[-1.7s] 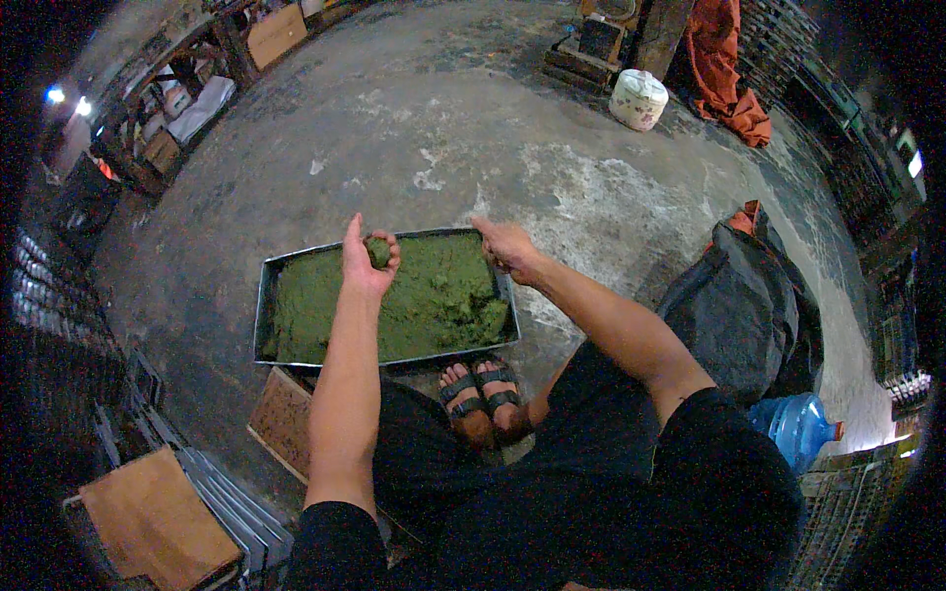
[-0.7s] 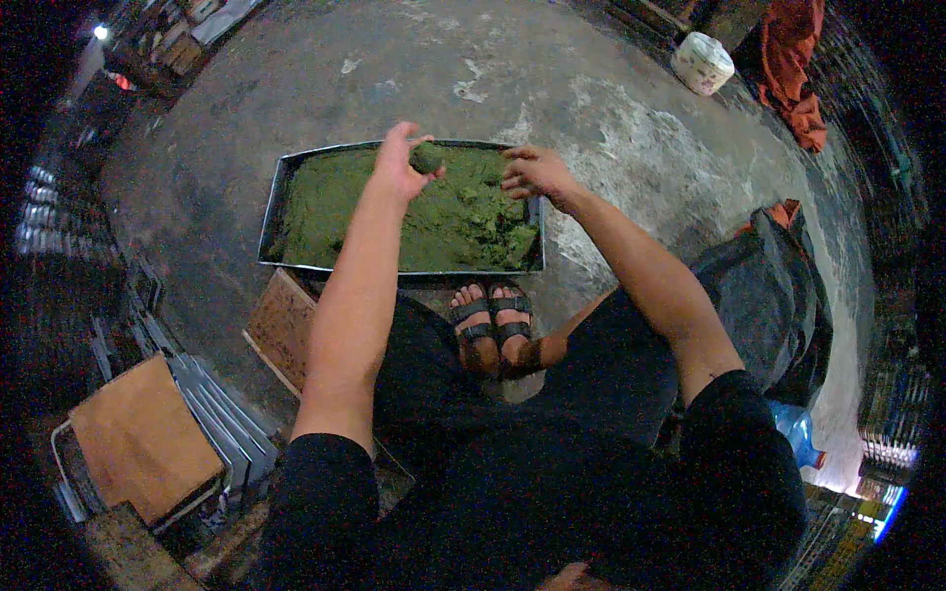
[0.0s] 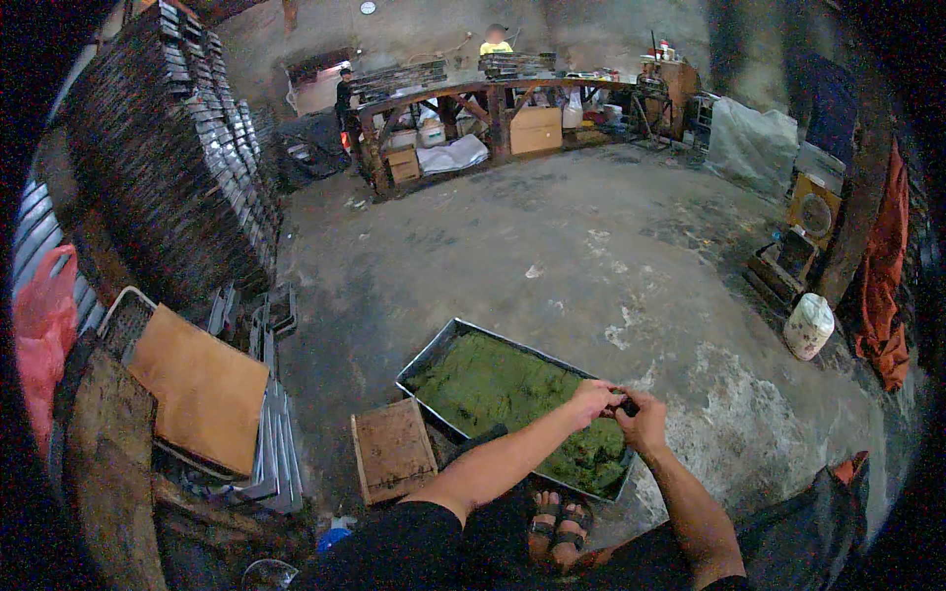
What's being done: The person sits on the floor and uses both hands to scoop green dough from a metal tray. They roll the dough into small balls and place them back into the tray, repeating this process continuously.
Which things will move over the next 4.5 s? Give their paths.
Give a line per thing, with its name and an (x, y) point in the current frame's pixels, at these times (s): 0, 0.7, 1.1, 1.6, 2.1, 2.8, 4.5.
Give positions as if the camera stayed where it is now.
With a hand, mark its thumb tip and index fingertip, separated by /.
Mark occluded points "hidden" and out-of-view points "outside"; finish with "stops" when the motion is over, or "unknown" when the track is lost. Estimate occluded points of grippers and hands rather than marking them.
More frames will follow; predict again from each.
green dough lump: (618, 403) (596, 396) (601, 399) (617, 409) (621, 408) (599, 404) (596, 400)
left hand: (622, 395)/(624, 392) (602, 351)/(598, 381) (617, 367)/(615, 389) (634, 398)/(631, 400) (636, 394)/(633, 392) (619, 391)/(616, 387) (616, 370)/(608, 385)
right hand: (619, 411)/(623, 390) (655, 385)/(652, 399) (646, 393)/(654, 406) (632, 408)/(637, 390) (634, 401)/(636, 390) (667, 381)/(660, 406) (661, 384)/(657, 405)

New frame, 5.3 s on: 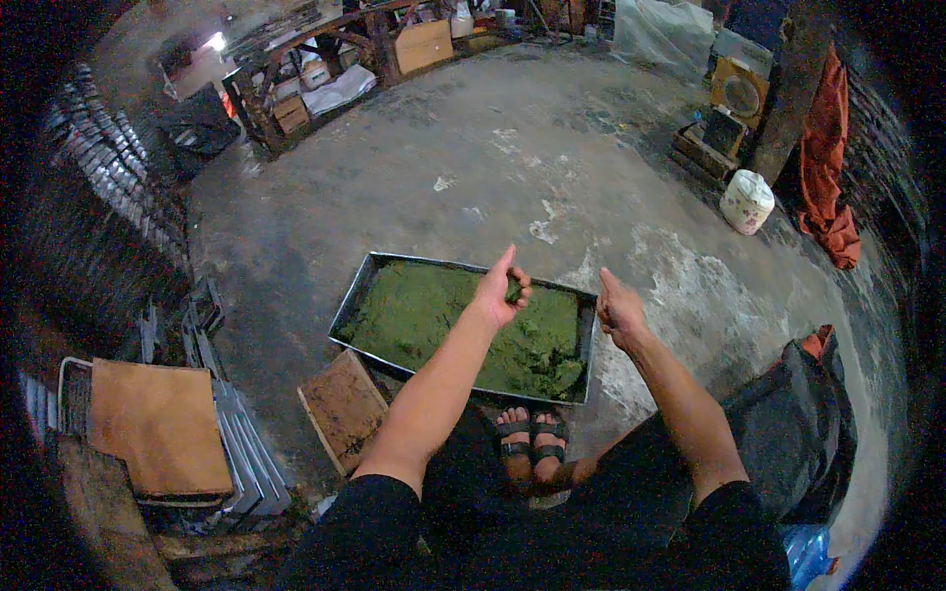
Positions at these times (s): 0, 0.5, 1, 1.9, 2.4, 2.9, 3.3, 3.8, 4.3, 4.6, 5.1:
green dough lump: (513, 288) (504, 284) (512, 288) (509, 290) (497, 281) (506, 289) (561, 303) (551, 289) (542, 291) (536, 293) (538, 300)
small green dough ball: (603, 315) (600, 308) (600, 304) (592, 317) (591, 320) (529, 303) hidden hidden hidden hidden hidden
small green dough ball: hidden hidden hidden hidden hidden hidden hidden (588, 289) (592, 298) (594, 303) (597, 310)
left hand: (510, 247)/(518, 271) (498, 256)/(511, 272) (503, 257)/(518, 272) (508, 256)/(513, 275) (491, 250)/(500, 266) (507, 270)/(513, 279) (560, 287)/(563, 286) (549, 269)/(556, 277) (538, 256)/(537, 285) (535, 261)/(547, 282) (536, 257)/(539, 292)
right hand: (604, 275)/(607, 300) (601, 275)/(594, 295) (601, 278)/(594, 295) (586, 286)/(585, 312) (582, 287)/(582, 310) (570, 292)/(563, 291) (562, 304)/(564, 282) (593, 279)/(581, 277) (611, 265)/(611, 301) (601, 275)/(593, 292) (596, 277)/(592, 297)

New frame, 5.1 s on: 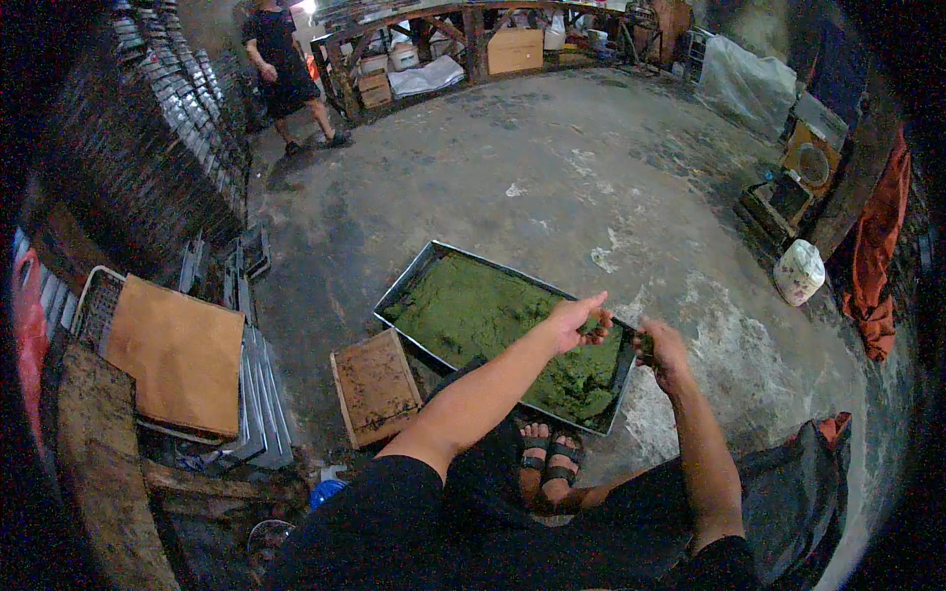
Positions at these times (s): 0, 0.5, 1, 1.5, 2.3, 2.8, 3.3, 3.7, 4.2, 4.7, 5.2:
green dough lump: (591, 324) (598, 338) hidden hidden hidden (602, 342) (609, 348) (591, 332) (586, 319) (583, 316) (580, 313)
small green dough ball: (645, 346) (648, 346) (682, 354) (680, 341) (660, 354) (644, 349) (633, 348) (655, 348) (651, 346) (660, 356) (663, 355)
left hand: (599, 282)/(594, 316) (619, 308)/(615, 326) (414, 319)/(410, 327) (371, 414)/(392, 420) (407, 294)/(418, 325) (621, 325)/(618, 334) (621, 339)/(620, 340) (607, 313)/(607, 320) (592, 286)/(594, 315) (586, 281)/(584, 316) (583, 270)/(586, 300)
right hand: (650, 313)/(643, 333) (648, 315)/(647, 341) (684, 326)/(678, 328) (683, 320)/(677, 322) (666, 320)/(660, 342) (636, 353)/(641, 335) (624, 352)/(630, 334) (657, 326)/(645, 336) (660, 317)/(646, 335) (663, 323)/(659, 352) (668, 317)/(665, 346)

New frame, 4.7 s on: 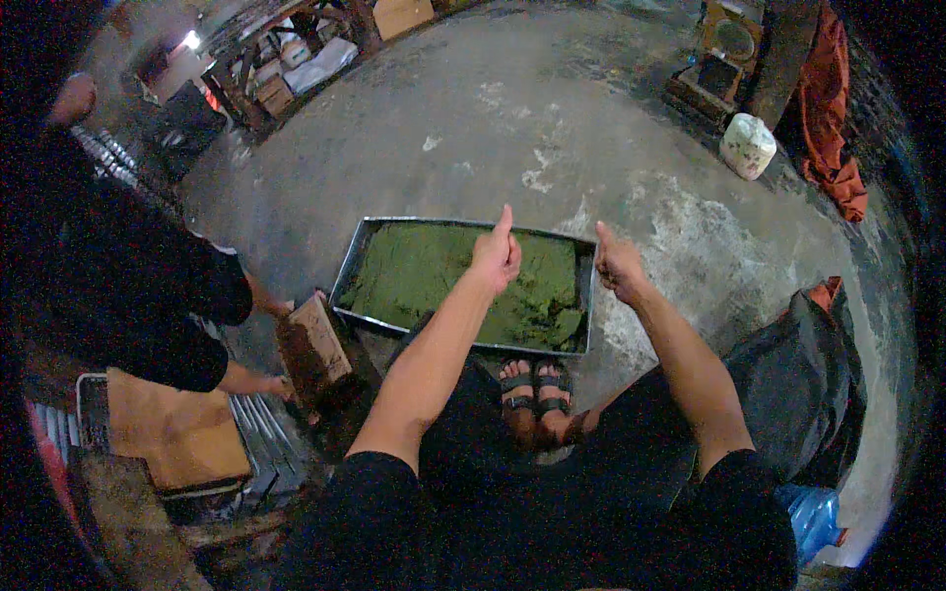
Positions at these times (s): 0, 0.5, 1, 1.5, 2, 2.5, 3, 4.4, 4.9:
green dough lump: (509, 246) (504, 243) (450, 233) (484, 248) (555, 262) (543, 262) (542, 266) (450, 240) (414, 231)
small green dough ball: (602, 263) (604, 261) (606, 256) (519, 280) hidden hidden hidden hidden hidden
left hand: (501, 210)/(510, 245) (493, 200)/(505, 229) (436, 203)/(454, 217) (490, 225)/(495, 233) (560, 249)/(562, 250) (549, 252)/(549, 253) (538, 255)/(544, 253) (451, 207)/(457, 221) (411, 205)/(418, 217)
right hand: (597, 228)/(602, 258) (600, 220)/(606, 250) (597, 226)/(598, 250) (571, 246)/(565, 246) (560, 261)/(560, 240) (555, 260)/(554, 247) (604, 244)/(603, 264) (542, 278)/(558, 290) (538, 290)/(545, 278)

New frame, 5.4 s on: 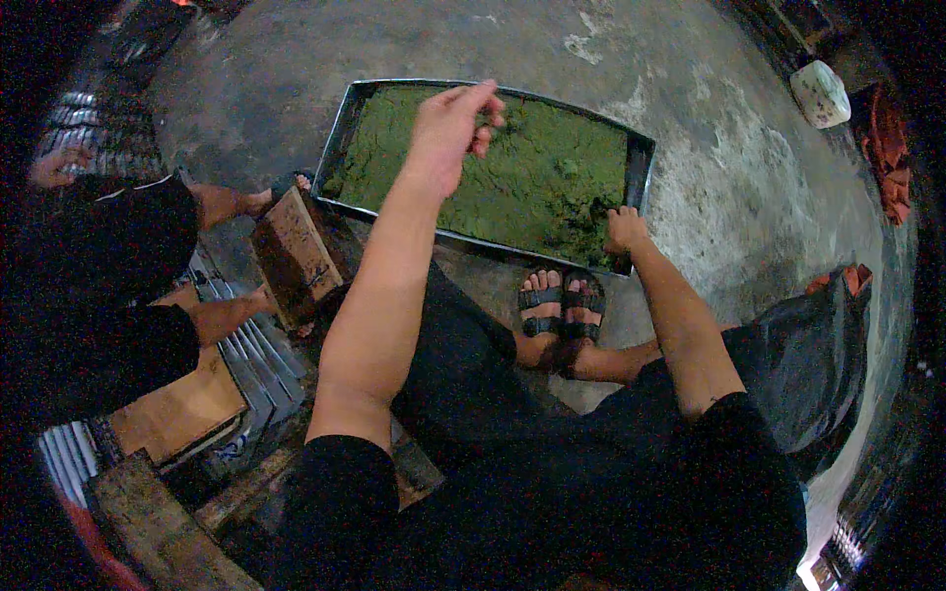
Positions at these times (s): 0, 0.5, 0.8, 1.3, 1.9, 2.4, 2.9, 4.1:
green dough clump: (609, 232) (600, 241) (599, 229) (609, 208) (649, 118) (645, 167) (695, 191) (655, 157)
left hand: (489, 86)/(495, 107) (601, 165)/(583, 180) (596, 161)/(578, 177) (598, 149)/(583, 165) (586, 129)/(575, 146) (578, 122)/(571, 141) (628, 143)/(618, 156) (620, 129)/(617, 139)
right hand: (610, 240)/(611, 209) (603, 250)/(598, 230) (600, 233)/(601, 218) (602, 181)/(603, 190) (640, 99)/(643, 107) (647, 135)/(643, 138) (686, 131)/(680, 156) (638, 152)/(647, 148)

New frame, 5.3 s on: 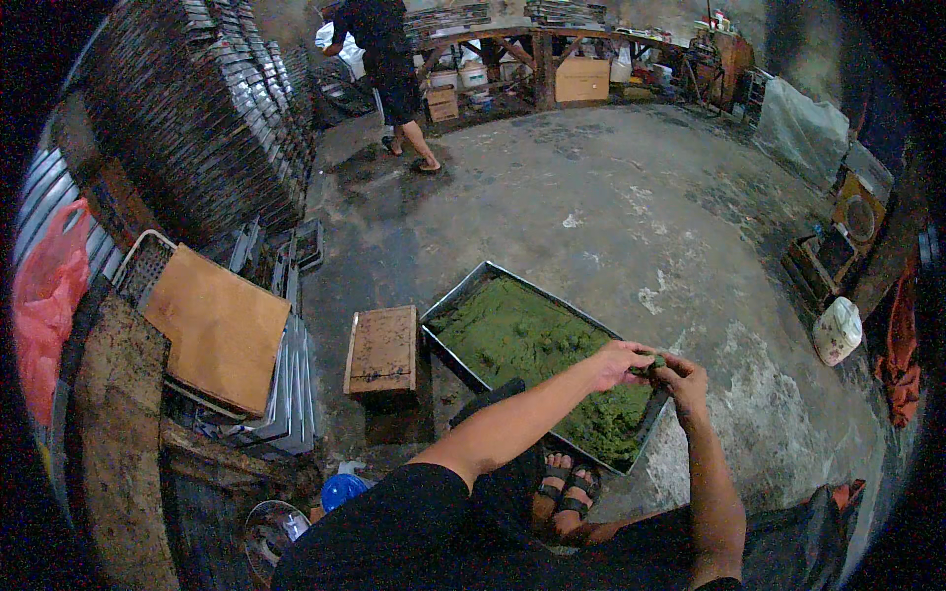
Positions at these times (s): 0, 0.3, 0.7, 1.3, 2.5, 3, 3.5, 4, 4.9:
green dough lump: hidden (628, 360) (616, 358) (614, 355) (634, 372) (639, 371) (622, 363) (620, 353) (609, 347)
green dough clump: (656, 365) (681, 376) (673, 385) (681, 374) (655, 372) (661, 371) (678, 380) (681, 378) (686, 391)
left hand: (652, 359)/(656, 355) (641, 336)/(639, 351) (627, 319)/(626, 349) (623, 320)/(627, 346) (647, 362)/(650, 360) (651, 357)/(651, 361) (640, 340)/(638, 349) (630, 326)/(632, 337) (616, 311)/(619, 329)
right hand: (661, 372)/(660, 359) (684, 361)/(675, 362) (681, 350)/(673, 373) (689, 350)/(676, 363) (647, 376)/(653, 357) (669, 363)/(665, 358) (692, 352)/(681, 371) (693, 351)/(681, 367) (701, 355)/(693, 382)

